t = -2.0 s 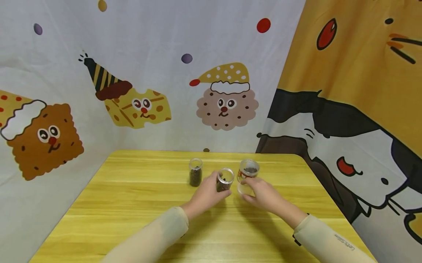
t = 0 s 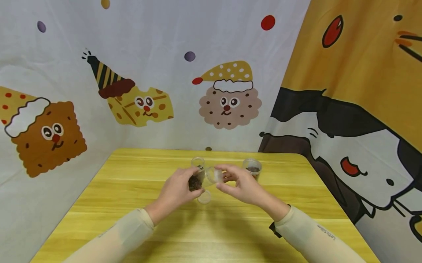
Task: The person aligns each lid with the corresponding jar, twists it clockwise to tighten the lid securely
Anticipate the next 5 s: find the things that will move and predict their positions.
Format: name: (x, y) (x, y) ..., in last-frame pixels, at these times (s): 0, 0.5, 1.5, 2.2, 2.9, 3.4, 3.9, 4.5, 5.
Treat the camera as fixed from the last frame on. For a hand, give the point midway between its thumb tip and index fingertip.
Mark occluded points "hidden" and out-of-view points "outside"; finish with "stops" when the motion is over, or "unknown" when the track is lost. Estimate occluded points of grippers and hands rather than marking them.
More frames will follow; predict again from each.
clear jar with dark contents: (202, 179) (204, 182) (205, 185) stops
left hand: (203, 182) (204, 185) (205, 188) stops

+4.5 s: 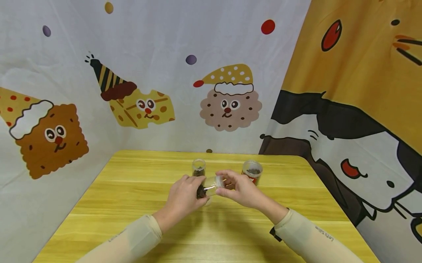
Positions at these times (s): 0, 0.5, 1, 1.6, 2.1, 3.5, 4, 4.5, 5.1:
right hand: (216, 184) (216, 183) (216, 184) (216, 184) (216, 184) (227, 185) (224, 188) (218, 190) (216, 192)

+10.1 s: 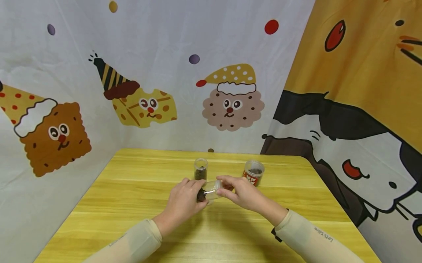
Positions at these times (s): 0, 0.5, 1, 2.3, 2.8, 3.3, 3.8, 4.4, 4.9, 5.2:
right hand: (217, 185) (217, 186) (218, 185) (223, 189) (223, 189) (225, 181) (226, 183) (222, 189) stops

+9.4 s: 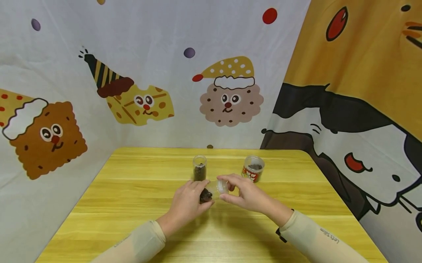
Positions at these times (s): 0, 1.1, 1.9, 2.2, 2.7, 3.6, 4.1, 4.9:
clear jar with dark contents: (214, 191) (221, 187) (228, 169) stops
translucent round plastic lid: (223, 188) (225, 181) (229, 163) stops
left hand: (212, 194) (225, 190) (232, 172) (231, 170) (229, 169) (226, 174) (227, 176) (209, 195)
right hand: (220, 189) (241, 187) (243, 185) (241, 186) (240, 186) (239, 187) (240, 185) (234, 189)

